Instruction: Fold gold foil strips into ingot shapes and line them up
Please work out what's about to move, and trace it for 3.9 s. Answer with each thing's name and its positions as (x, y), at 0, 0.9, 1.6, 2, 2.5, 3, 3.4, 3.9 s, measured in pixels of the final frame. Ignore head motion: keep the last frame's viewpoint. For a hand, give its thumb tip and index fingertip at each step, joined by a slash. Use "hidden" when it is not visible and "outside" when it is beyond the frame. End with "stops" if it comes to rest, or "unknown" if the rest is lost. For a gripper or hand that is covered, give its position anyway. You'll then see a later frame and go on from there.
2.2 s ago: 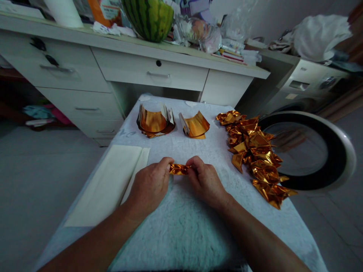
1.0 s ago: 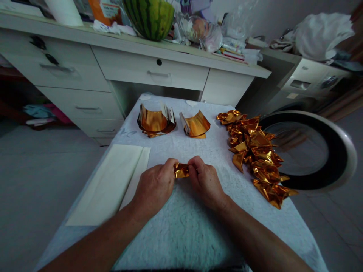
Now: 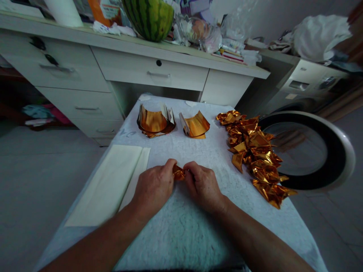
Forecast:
left hand: (170, 171)/(175, 165) (171, 172)/(177, 165) (175, 164)/(180, 168) (176, 168)/(180, 166) (174, 170)/(179, 163) (173, 172)/(180, 163) (172, 166)/(177, 161) (172, 161)/(175, 164)
right hand: (188, 171)/(184, 172) (189, 169)/(184, 167) (190, 167)/(187, 168) (190, 167)/(185, 164) (190, 169)/(185, 166) (190, 169)/(185, 166) (190, 166)/(188, 160) (193, 174)/(187, 171)

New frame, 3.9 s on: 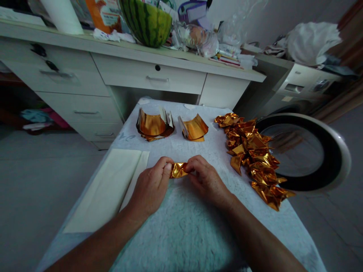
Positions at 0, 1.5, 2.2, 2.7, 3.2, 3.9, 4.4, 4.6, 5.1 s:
folded gold foil ingot: (179, 170) (179, 175) (182, 174) (182, 174) (180, 170) (179, 172) (178, 171) (178, 169) (182, 160)
left hand: (171, 164)/(174, 167) (172, 171)/(177, 165) (173, 172)/(178, 166) (173, 172)/(178, 166) (168, 169)/(174, 163) (170, 169)/(175, 166) (170, 166)/(175, 165) (169, 163)/(174, 161) (168, 160)/(170, 156)
right hand: (192, 177)/(186, 175) (187, 172)/(187, 172) (189, 170)/(188, 172) (188, 172)/(188, 169) (192, 178)/(185, 172) (191, 176)/(184, 179) (192, 178)/(183, 178) (193, 179)/(185, 175) (194, 171)/(190, 168)

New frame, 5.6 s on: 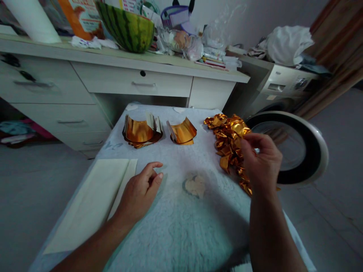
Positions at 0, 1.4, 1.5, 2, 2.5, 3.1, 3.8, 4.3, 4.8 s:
folded gold foil ingot: (240, 129) (216, 164) (216, 164) (223, 162) (231, 156) (233, 157) (231, 159) (236, 159) (235, 159)
pile of gold foil ingots: (233, 150) (233, 150) (233, 150) (233, 150) (244, 153) stops
left hand: (162, 174)/(163, 168) (163, 178)/(165, 174) (163, 178)/(166, 175) (163, 179)/(166, 178) stops
right hand: (242, 141)/(242, 139) (186, 178)/(186, 163) (186, 176)/(187, 161) (194, 164)/(196, 150) (204, 154)/(211, 140) (207, 154)/(214, 140) (203, 153)/(207, 141) (209, 150)/(213, 139) (198, 140)/(198, 139)

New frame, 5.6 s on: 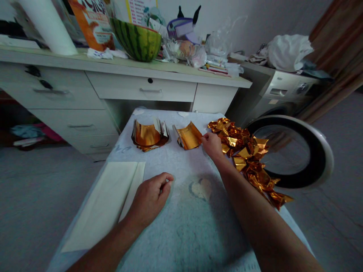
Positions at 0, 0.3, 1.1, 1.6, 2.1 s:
gold foil sheet with white back: (189, 136) (193, 139) (200, 150) (190, 158) (183, 173)
left hand: (171, 182)/(174, 183) (171, 183)/(174, 183) (170, 177)/(172, 175) (170, 182)/(166, 164) (175, 188)/(176, 193)
right hand: (204, 138)/(202, 140) (209, 143)/(207, 143) (215, 150)/(218, 151) (206, 169)/(208, 170) (198, 180)/(199, 179)

